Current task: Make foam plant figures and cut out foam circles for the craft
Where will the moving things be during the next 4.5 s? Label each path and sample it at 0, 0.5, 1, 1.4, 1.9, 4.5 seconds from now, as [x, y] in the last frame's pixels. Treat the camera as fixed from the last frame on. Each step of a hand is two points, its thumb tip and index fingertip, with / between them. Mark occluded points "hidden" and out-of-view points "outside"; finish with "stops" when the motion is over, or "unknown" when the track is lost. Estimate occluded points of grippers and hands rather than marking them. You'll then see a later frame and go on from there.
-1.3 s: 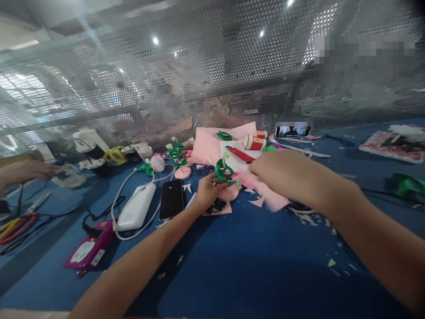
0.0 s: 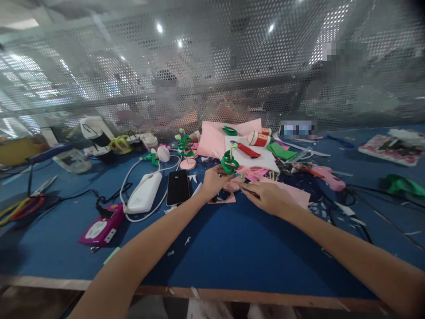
green foam plant figure with pink base: [230, 168] [230, 167] [230, 168] [229, 167] [221, 157] [202, 156]
left hand: [233, 175]/[231, 170] [233, 175]/[231, 171] [234, 175]/[231, 171] [234, 175]/[231, 170] [228, 163]/[225, 159] [208, 163]/[198, 157]
right hand: [246, 192]/[237, 184] [245, 190]/[236, 182] [245, 189]/[236, 185] [245, 188]/[239, 187] [254, 179]/[251, 189] [249, 181]/[248, 193]

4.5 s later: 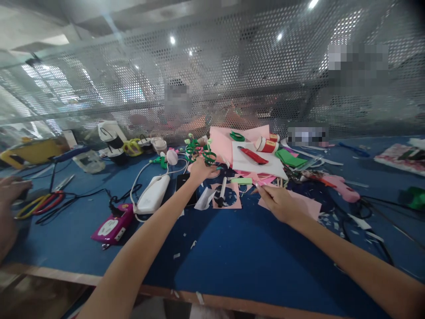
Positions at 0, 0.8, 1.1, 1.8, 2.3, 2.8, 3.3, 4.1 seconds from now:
small pink foam sheet: [300, 204] [300, 204] [300, 204] [300, 204] [300, 204] [300, 204] [300, 204] [283, 191]
right hand: [257, 187]/[256, 199] [258, 187]/[259, 196] [262, 185]/[259, 187] [255, 193]/[266, 167] [266, 192]/[263, 167] [262, 186]/[272, 162] [261, 187]/[262, 168] [272, 182]/[270, 184]

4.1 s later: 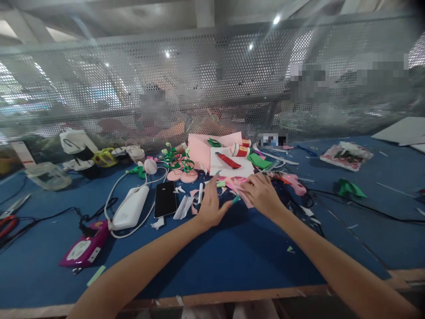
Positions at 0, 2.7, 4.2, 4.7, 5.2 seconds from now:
small pink foam sheet: [247, 196] [219, 191] [218, 189] stops
large scissors with blue-wrapped handles: [282, 190] [265, 180] hidden [267, 186] [270, 185]
left hand: [232, 200]/[221, 177] [215, 195]/[216, 190] [213, 192]/[221, 194] [213, 192]/[218, 194] [213, 191]/[216, 192]
right hand: [240, 189]/[240, 190] [249, 181]/[247, 181] unknown

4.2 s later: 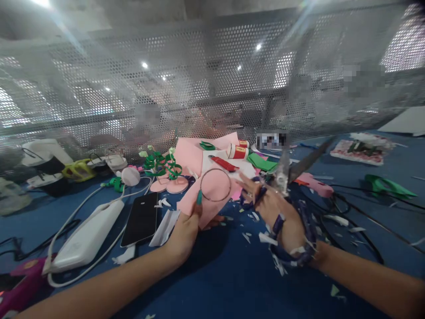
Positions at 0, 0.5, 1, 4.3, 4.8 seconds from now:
small pink foam sheet: [209, 197] [204, 196] [204, 195] [198, 199] [209, 201]
thin metal ring: [215, 185] [211, 186] [211, 184] [202, 180] [207, 182]
left hand: [204, 203]/[215, 205] [204, 202]/[211, 205] [202, 200]/[208, 202] [211, 211]/[223, 219] [185, 215]/[190, 190]

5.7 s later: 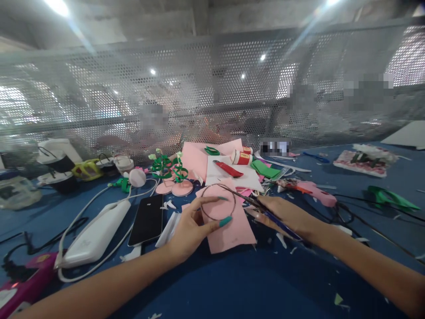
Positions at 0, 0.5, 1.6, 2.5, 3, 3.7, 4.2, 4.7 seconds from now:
small pink foam sheet: [228, 222] [233, 225] [231, 229] [237, 244] [240, 250] [239, 255] [238, 247] [239, 247]
thin metal ring: [218, 203] [219, 208] [223, 210] [234, 220] [237, 226] [240, 230] [239, 223] [237, 221]
large scissors with blue-wrapped handles: [259, 207] [263, 212] hidden [281, 188] [268, 198] [280, 189] [274, 193] [276, 194]
left hand: [226, 222]/[219, 200] [227, 224]/[223, 202] [234, 228]/[225, 213] [236, 242]/[233, 225] [237, 247]/[231, 231] [237, 252]/[234, 233] [236, 243]/[232, 227] [235, 240]/[230, 225]
right hand: [252, 213]/[253, 212] [251, 216]/[260, 218] unknown

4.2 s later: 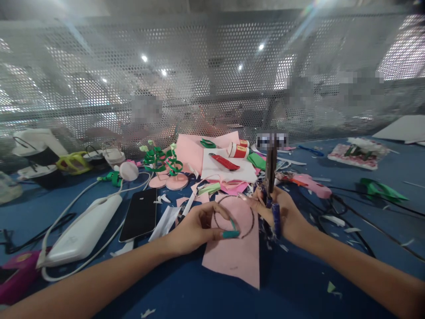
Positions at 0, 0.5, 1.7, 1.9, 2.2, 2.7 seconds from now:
small pink foam sheet: [234, 242] [234, 241] [236, 251] [233, 239] [218, 209] [217, 206]
thin metal ring: [234, 217] [233, 215] [239, 225] [235, 215] [211, 189] [207, 189]
large scissors with blue-wrapped handles: [271, 186] [273, 187] [263, 197] [277, 178] [268, 190] [259, 201]
left hand: [231, 237]/[227, 222] [230, 234]/[226, 219] [235, 242]/[232, 235] [233, 231]/[230, 222] [215, 205]/[212, 197] [211, 206]/[205, 187]
right hand: [241, 199]/[257, 201] [239, 208]/[261, 203] [244, 213]/[245, 202] [254, 189]/[264, 188] [254, 194]/[264, 194] [245, 206]/[253, 209]

